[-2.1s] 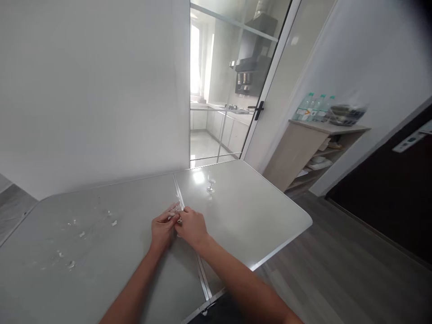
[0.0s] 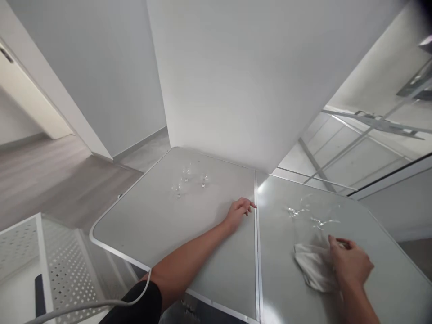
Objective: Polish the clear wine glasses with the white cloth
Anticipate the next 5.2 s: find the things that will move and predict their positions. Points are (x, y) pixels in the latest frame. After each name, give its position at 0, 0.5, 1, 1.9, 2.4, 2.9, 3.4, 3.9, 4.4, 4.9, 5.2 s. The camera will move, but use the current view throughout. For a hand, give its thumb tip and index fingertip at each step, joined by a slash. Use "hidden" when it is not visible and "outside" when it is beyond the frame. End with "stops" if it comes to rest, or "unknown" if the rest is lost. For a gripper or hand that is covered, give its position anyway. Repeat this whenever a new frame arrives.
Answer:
white cloth: (315, 266) (220, 223) (224, 218) (294, 252) (260, 215) (263, 223) (262, 213) (264, 217) (261, 215) (262, 214) (263, 219)
clear wine glass: (205, 178) (205, 178) (230, 179) (244, 196) (248, 205) stops
right hand: (331, 232)/(334, 240) (211, 185)/(213, 174) (229, 178)/(231, 184) (307, 243)/(306, 250) (261, 225)/(268, 199) (268, 226)/(275, 198) (265, 226)/(278, 201) (267, 226)/(279, 199) (266, 227)/(265, 203) (264, 225)/(269, 213) (266, 226)/(265, 212)

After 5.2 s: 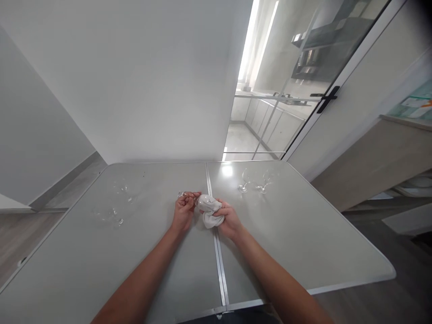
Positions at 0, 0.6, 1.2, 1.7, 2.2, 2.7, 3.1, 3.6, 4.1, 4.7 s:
white cloth: (210, 212) (223, 204) (222, 199) (209, 197) (215, 202) (218, 200) (220, 201) (228, 205) (217, 194) (206, 211)
clear wine glass: (198, 200) (211, 212) (216, 204) (206, 201) (211, 201) (214, 197) (217, 200) (222, 209) (215, 201) (203, 198)
left hand: (193, 199)/(193, 198) (200, 205)/(204, 200) (211, 212)/(218, 210) (210, 206)/(209, 212) (209, 214)/(209, 214) (209, 207)/(212, 212) (217, 213)/(213, 219) (220, 219)/(217, 225) (214, 209)/(213, 215) (208, 206)/(208, 202)
right hand: (213, 217)/(211, 204) (230, 207)/(221, 198) (230, 205)/(223, 187) (213, 213)/(209, 193) (223, 206)/(211, 198) (228, 197)/(220, 195) (222, 201)/(222, 193) (226, 199)/(228, 194) (214, 210)/(210, 195) (213, 206)/(210, 199)

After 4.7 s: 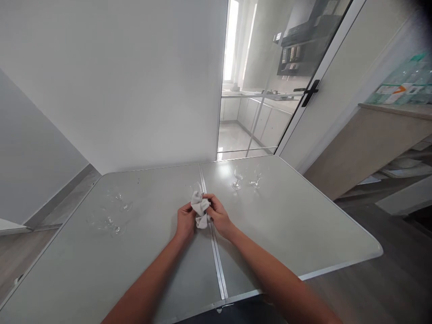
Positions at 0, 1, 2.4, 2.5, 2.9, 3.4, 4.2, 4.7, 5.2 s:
white cloth: (200, 210) (221, 197) (211, 204) (212, 206) (210, 215) (210, 219) (210, 219) (228, 193) (224, 196)
left hand: (202, 205)/(203, 201) (193, 201)/(189, 192) (201, 207)/(193, 194) (203, 210)/(194, 195) (202, 208)/(195, 196) (195, 206)/(194, 194) (196, 209)/(194, 194) (196, 202)/(187, 193) (204, 207)/(190, 197)
right hand: (206, 204)/(203, 198) (227, 195)/(227, 189) (215, 201)/(211, 203) (212, 207)/(210, 197) (209, 216)/(208, 214) (205, 211)/(208, 216) (207, 212)/(206, 213) (226, 192)/(221, 195) (218, 198)/(219, 200)

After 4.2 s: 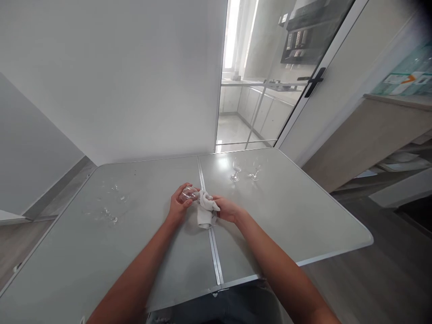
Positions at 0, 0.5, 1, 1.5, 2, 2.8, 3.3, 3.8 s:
white cloth: (207, 211) (225, 185) (221, 189) (221, 189) (228, 183) (217, 197) (231, 199) (243, 200)
clear wine glass: (192, 193) (189, 192) (193, 192) (198, 198) (196, 194) (193, 193) (216, 195) (239, 184)
left hand: (193, 201)/(191, 186) (193, 194)/(184, 185) (201, 199)/(187, 189) (206, 203)/(195, 193) (200, 199)/(188, 189) (197, 195)/(186, 185) (199, 208)/(194, 184) (191, 196)/(201, 200)
right hand: (204, 204)/(203, 205) (223, 184)/(218, 188) (215, 190)/(216, 192) (214, 188)/(216, 189) (218, 185)/(218, 181) (210, 190)/(211, 202) (220, 201)/(219, 202) (241, 191)/(242, 197)

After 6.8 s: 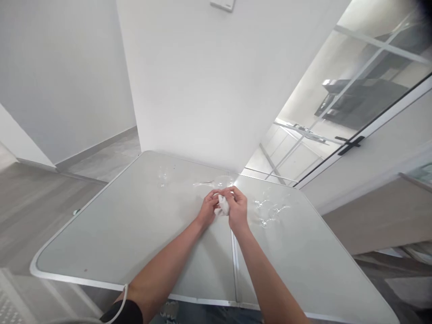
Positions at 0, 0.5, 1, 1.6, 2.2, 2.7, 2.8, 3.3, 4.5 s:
white cloth: (222, 205) (240, 213) (242, 207) (238, 201) (243, 203) (238, 205) (239, 209) (237, 206) (234, 208)
clear wine glass: (217, 184) (219, 197) (227, 207) (221, 206) (220, 196) (228, 198) (229, 198) (225, 197) (224, 200)
left hand: (223, 195)/(226, 195) (219, 193)/(223, 190) (226, 197)/(230, 202) (221, 194)/(224, 199) (217, 190)/(219, 191) (229, 198)/(229, 197) (229, 199)/(229, 195) (226, 196)/(226, 197) (226, 196)/(225, 198)
right hand: (226, 190)/(222, 195) (249, 200)/(242, 196) (249, 199)/(245, 202) (246, 201)/(245, 201) (248, 201)/(249, 202) (240, 208)/(243, 190) (247, 204)/(241, 191) (233, 218)/(231, 196) (237, 217)/(234, 195)

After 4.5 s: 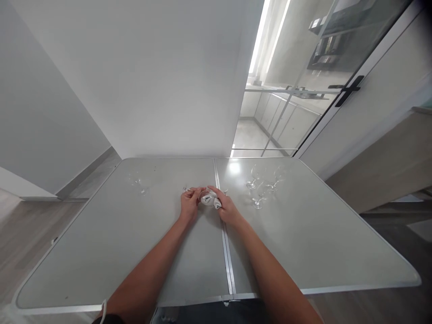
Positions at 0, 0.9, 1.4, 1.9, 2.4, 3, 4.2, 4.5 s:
white cloth: (211, 199) (216, 198) (214, 198) (230, 192) (226, 193) (240, 180) (217, 188) (223, 196)
clear wine glass: (201, 193) (203, 191) (203, 193) (215, 203) (218, 198) (223, 191) (215, 196) (219, 201)
left hand: (201, 188)/(203, 190) (200, 188)/(202, 190) (200, 188)/(204, 189) (209, 196)/(215, 194) (215, 205)/(217, 198) (215, 201)/(216, 198) (211, 203)/(213, 202) (215, 207)/(214, 209)
right hand: (217, 207)/(210, 186) (220, 201)/(220, 182) (218, 208)/(210, 186) (230, 198)/(232, 184) (232, 199)/(231, 188) (239, 189)/(243, 183) (214, 202)/(211, 201) (220, 191)/(217, 192)

